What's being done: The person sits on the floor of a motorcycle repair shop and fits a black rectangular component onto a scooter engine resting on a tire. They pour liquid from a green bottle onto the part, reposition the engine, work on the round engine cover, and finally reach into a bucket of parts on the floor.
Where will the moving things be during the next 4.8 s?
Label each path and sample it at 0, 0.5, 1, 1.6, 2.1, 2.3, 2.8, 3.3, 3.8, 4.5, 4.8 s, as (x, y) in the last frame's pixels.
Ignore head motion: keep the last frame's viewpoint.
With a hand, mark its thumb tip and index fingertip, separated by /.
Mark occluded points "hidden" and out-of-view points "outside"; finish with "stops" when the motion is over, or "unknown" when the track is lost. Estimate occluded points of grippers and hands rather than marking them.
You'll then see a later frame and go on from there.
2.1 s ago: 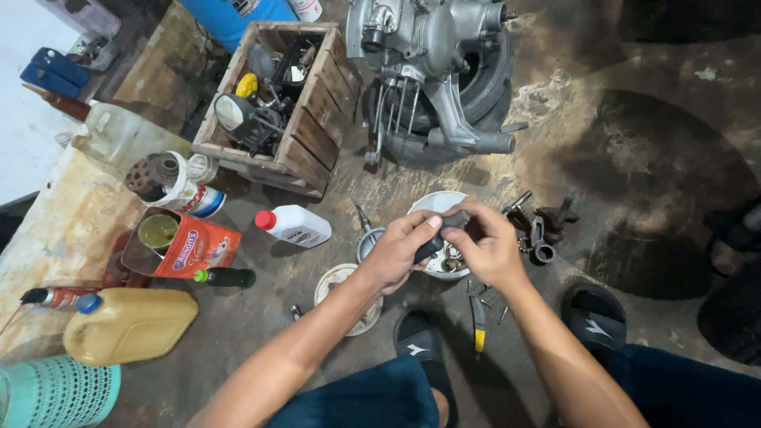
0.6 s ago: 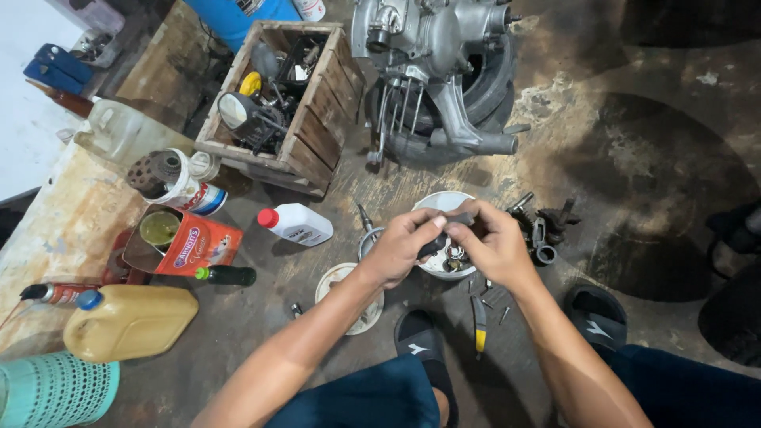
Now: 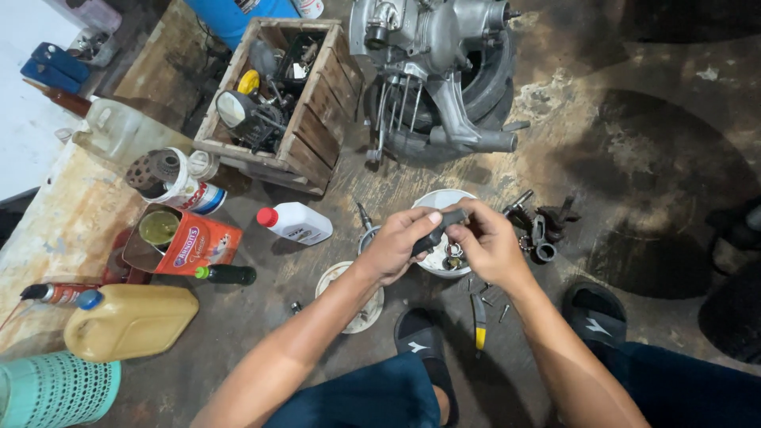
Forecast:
black rectangular ribbed component: (436, 232) (432, 235) (443, 226) (445, 217) (445, 216) (447, 218) (447, 217) (449, 221) (450, 215) (452, 215) (457, 214)
left hand: (435, 216)/(451, 220) (433, 219)/(452, 223) (441, 217)/(450, 215) (452, 227)/(456, 201) (444, 221)/(457, 206) (438, 218)/(456, 209) (444, 225)/(455, 210) (452, 230)/(458, 210) (443, 220)/(456, 207) (417, 196)/(416, 179) (409, 199)/(411, 178)
right hand: (450, 229)/(449, 217) (450, 237)/(446, 218) (454, 224)/(453, 218) (462, 212)/(463, 222) (461, 216)/(466, 226) (460, 218)/(466, 224) (461, 225)/(465, 225) (462, 220)/(464, 221) (473, 218)/(463, 217) (472, 215)/(468, 208) (475, 215)/(475, 206)

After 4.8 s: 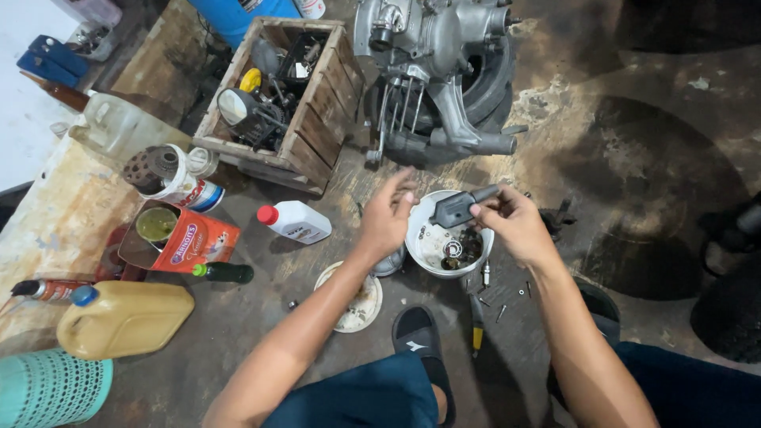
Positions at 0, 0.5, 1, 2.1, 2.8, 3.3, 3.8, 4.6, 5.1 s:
black rectangular ribbed component: (457, 209) (449, 212) (471, 210) (453, 223) (455, 148) outside hidden outside outside
small rusty metal bracket: (559, 214) (559, 214) (559, 214) (559, 214) (552, 126) outside hidden hidden outside
left hand: (410, 193)/(412, 172) (435, 214)/(423, 199) (421, 245)/(406, 221) (458, 225)/(450, 214) (459, 135)/(450, 137) outside unknown
right hand: (475, 210)/(475, 201) (462, 210)/(465, 193) (482, 213)/(488, 200) (518, 259)/(520, 253) (541, 115)/(547, 115) outside unknown

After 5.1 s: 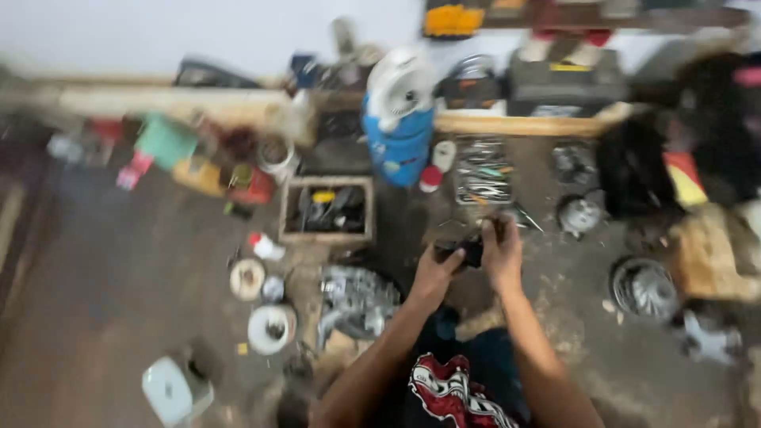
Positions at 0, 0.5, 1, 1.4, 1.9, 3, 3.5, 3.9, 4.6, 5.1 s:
black rectangular ribbed component: (466, 252) (425, 170) (380, 193) (364, 220) (362, 223) stops
small rusty metal bracket: (495, 225) (421, 143) (376, 175) (365, 204) (369, 217) hidden hidden (367, 214) stops
left hand: (462, 250)/(459, 241) (420, 172)/(402, 177) (374, 196)/(358, 196) (360, 221)/(352, 220) (359, 225)/(346, 225) (358, 227)/(347, 224) (356, 228)/(346, 225) stops
right hand: (486, 225)/(485, 228) (415, 143)/(414, 141) (373, 170)/(372, 170) (360, 200)/(358, 199) (365, 215)/(361, 218) (373, 232)/(363, 220) (371, 231)/(362, 221) (368, 219)/(360, 217) (370, 227)/(361, 220) (367, 229)/(359, 220)

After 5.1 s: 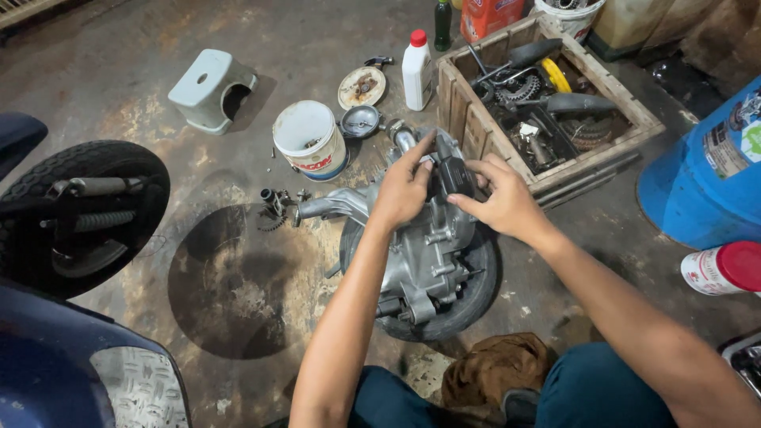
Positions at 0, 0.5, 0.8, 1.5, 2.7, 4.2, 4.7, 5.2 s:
black rectangular ribbed component: (453, 176) (453, 180) (460, 183) (449, 172) (448, 177) (448, 174) (448, 175) (452, 150)
small rusty metal bracket: (480, 182) hidden hidden hidden hidden (500, 172) (486, 157) (459, 99)
left hand: (428, 165)/(431, 131) (446, 169)/(433, 133) (446, 194)/(426, 165) (434, 188)/(428, 160) (410, 163)/(418, 147) (471, 192)/(426, 144) (454, 182)/(431, 160) (456, 155)/(434, 137)
right hand: (453, 200)/(466, 168) (446, 203)/(465, 170) (469, 199)/(462, 159) (460, 187)/(457, 146) (452, 220)/(478, 219) (489, 187)/(505, 175) (489, 160)/(483, 150) (446, 109)/(441, 103)

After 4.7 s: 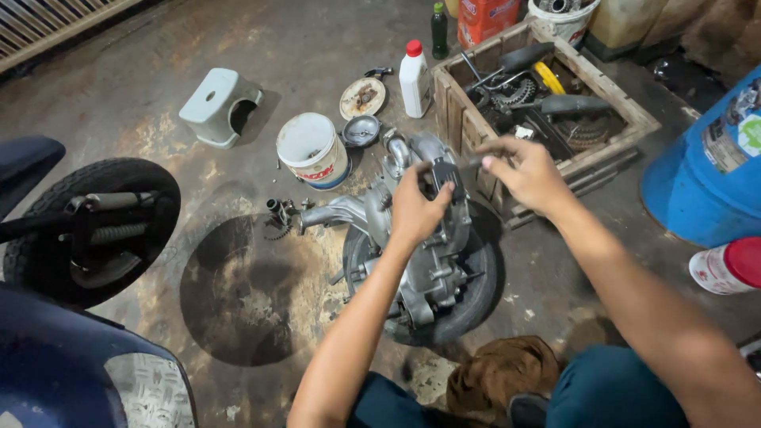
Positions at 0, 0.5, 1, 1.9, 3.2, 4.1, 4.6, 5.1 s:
black rectangular ribbed component: (445, 178) (447, 154) (454, 146) stops
small rusty metal bracket: (482, 159) (452, 103) (465, 112) (495, 133) (477, 141) (472, 142) stops
left hand: (450, 185)/(427, 164) (451, 159)/(428, 141) (456, 154)/(438, 134) (456, 153)/(435, 130) (464, 165)/(436, 131) stops
right hand: (485, 162)/(478, 152) (440, 113)/(434, 107) (449, 128)/(447, 120) (492, 133)/(489, 119) (466, 144)/(460, 123) (458, 146)/(456, 132) (456, 140)/(459, 129) (458, 148)/(460, 136)

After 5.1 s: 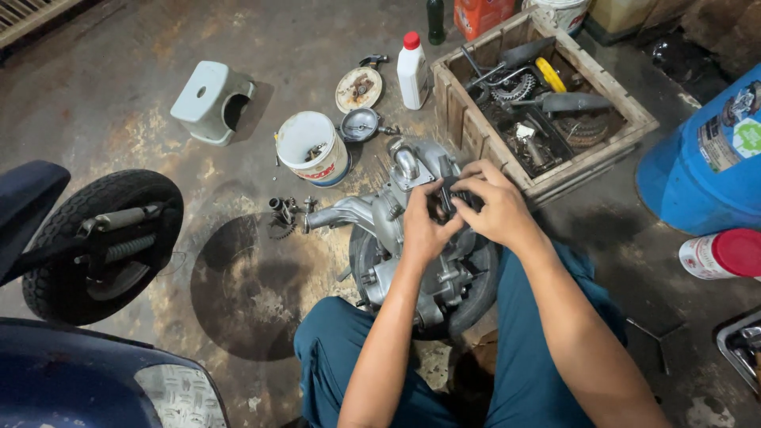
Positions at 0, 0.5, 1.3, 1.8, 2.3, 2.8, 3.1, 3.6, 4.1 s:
black rectangular ribbed component: (448, 197) (453, 198) hidden hidden hidden (464, 237) (447, 230) (456, 236) (457, 228)
screwdriver with green and black handle: hidden hidden outside outside outside (535, 185) (540, 190) (559, 178) (592, 173)
left hand: (462, 211)/(439, 182) (468, 210)/(439, 182) outside outside outside (439, 198)/(435, 174) (459, 249)/(434, 207) (479, 257)/(457, 220) (484, 253)/(476, 246)
right hand: (457, 203)/(458, 191) (462, 199)/(466, 185) (748, 427)/(750, 420) outside outside (514, 207)/(509, 205) (494, 210)/(484, 204) (505, 212)/(496, 205) (536, 209)/(525, 201)

